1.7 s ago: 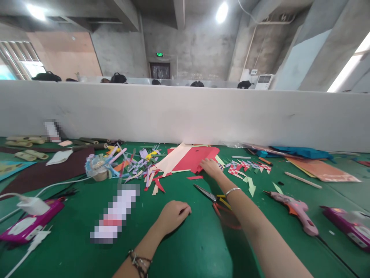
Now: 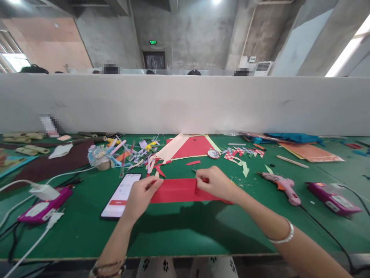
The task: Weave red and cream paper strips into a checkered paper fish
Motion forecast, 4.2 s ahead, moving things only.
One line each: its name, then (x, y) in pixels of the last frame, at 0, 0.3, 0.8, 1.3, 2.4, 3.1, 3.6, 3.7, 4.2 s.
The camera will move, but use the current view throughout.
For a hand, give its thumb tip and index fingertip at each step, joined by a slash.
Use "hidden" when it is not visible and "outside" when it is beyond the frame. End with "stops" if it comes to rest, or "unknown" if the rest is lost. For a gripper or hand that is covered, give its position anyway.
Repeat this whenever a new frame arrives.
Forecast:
folded red paper strip: (186, 191) (184, 194) (195, 205) (194, 203) (191, 207) (191, 205) (190, 206) (191, 206) (193, 207)
left hand: (163, 180)/(163, 190) (141, 190)/(141, 199) (169, 199)/(165, 208) (157, 201)/(162, 187) (166, 221)/(169, 222) (195, 248)/(195, 218) (179, 255)/(183, 220) (168, 257)/(174, 220) (162, 261)/(169, 222)
right hand: (201, 184)/(204, 189) (236, 181)/(241, 186) (185, 212)/(179, 203) (205, 199)/(196, 199) (208, 216)/(209, 223) (207, 205)/(209, 211) (208, 204)/(209, 205) (208, 204)/(207, 200) (182, 251)/(183, 217)

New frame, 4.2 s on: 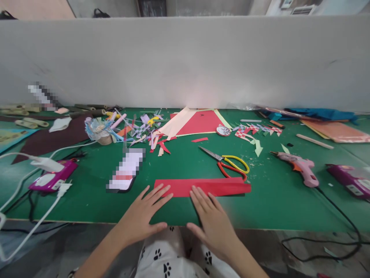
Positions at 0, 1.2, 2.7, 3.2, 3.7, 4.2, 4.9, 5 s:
folded red paper strip: (201, 187) (195, 185) (197, 200) (199, 201) (198, 204) (204, 205) (201, 205) (199, 206)
left hand: (167, 228)/(174, 195) (151, 200)/(158, 207) (192, 142)/(192, 140) (194, 146)/(192, 156) (193, 148)/(192, 157) (197, 147)/(189, 160) (195, 147)/(192, 157) (195, 148)/(193, 156)
right hand: (187, 221)/(188, 192) (216, 183)/(210, 190) (195, 139)/(198, 146) (193, 143)/(199, 153) (193, 146)/(200, 156) stops

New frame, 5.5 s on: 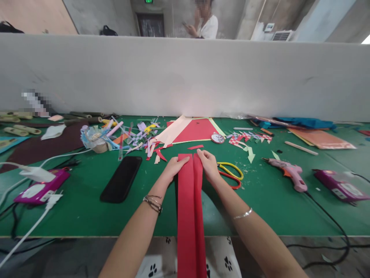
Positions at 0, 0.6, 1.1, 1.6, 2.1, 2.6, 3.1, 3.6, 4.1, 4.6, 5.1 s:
folded red paper strip: (191, 212) (192, 203) (183, 190) (188, 180) (195, 180) (194, 178) (194, 170) (195, 167) (198, 157) (198, 153) (214, 146)
left hand: (191, 156)/(191, 160) (182, 149)/(183, 156) (185, 152)/(185, 158) unknown
right hand: (196, 149)/(201, 160) (194, 150)/(195, 158) (192, 153)/(192, 159) (195, 150)/(197, 160) (195, 152)/(199, 161) (197, 150)/(203, 160) (194, 155)/(201, 162) (200, 150)/(208, 160) (209, 145)/(209, 156) (200, 150)/(204, 159) (213, 145)/(211, 151)

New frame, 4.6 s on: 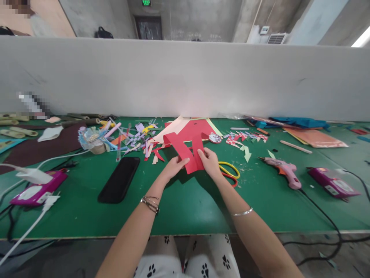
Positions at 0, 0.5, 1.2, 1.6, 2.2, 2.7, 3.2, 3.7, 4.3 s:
folded red paper strip: (195, 153) (210, 146) (205, 149) (203, 146) (195, 155) (190, 174) (189, 186) (190, 195) (200, 196)
flat red paper strip: hidden (171, 141) (176, 113) (167, 144) stops
left hand: (187, 156)/(188, 158) (176, 149)/(174, 157) (176, 124)/(176, 125) (186, 147)/(185, 141) (195, 157)/(198, 148) (186, 181)/(193, 173) (186, 192)/(185, 200) (190, 191)/(181, 201) (156, 196)/(142, 207)
right hand: (197, 150)/(201, 158) (210, 145)/(208, 150) (204, 147)/(204, 150) (201, 151)/(199, 147) (195, 163)/(192, 155) (196, 180)/(190, 170) (199, 184)/(202, 193) (197, 193)/(208, 201) (235, 191)/(244, 194)

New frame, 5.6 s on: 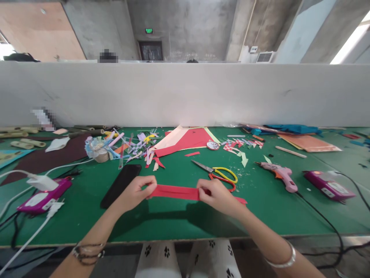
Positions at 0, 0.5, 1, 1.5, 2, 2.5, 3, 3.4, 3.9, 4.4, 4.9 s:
folded red paper strip: (188, 194) (201, 190) (215, 187) (186, 202) (213, 202) (192, 211) (189, 214) (190, 215) (190, 216) (190, 216) (194, 214)
scissors with yellow and red handles: (217, 175) (217, 175) (216, 167) (219, 160) stops
right hand: (201, 194)/(203, 198) (231, 183)/(231, 188) (217, 168)/(214, 168) (187, 173)/(185, 169) (187, 171)/(188, 173) (187, 168)/(192, 175) (187, 167)/(191, 174) (185, 167)/(189, 176) (185, 168)/(189, 177) (186, 168)/(190, 176) (189, 164)/(192, 173)

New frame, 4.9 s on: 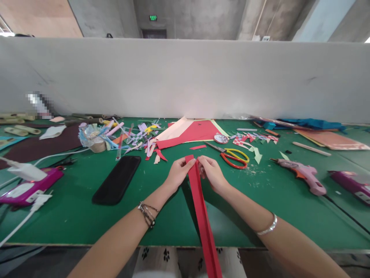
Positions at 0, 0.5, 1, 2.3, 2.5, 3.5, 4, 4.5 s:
folded red paper strip: (202, 216) (200, 215) (208, 210) (203, 203) (210, 201) (204, 195) (197, 192) (198, 193)
left hand: (198, 159)/(196, 165) (194, 157)/(195, 162) (197, 161)/(196, 167) (192, 157)/(191, 167) (197, 161)/(197, 167) (200, 162)/(197, 167) (193, 157)/(191, 166) (195, 161)/(193, 172)

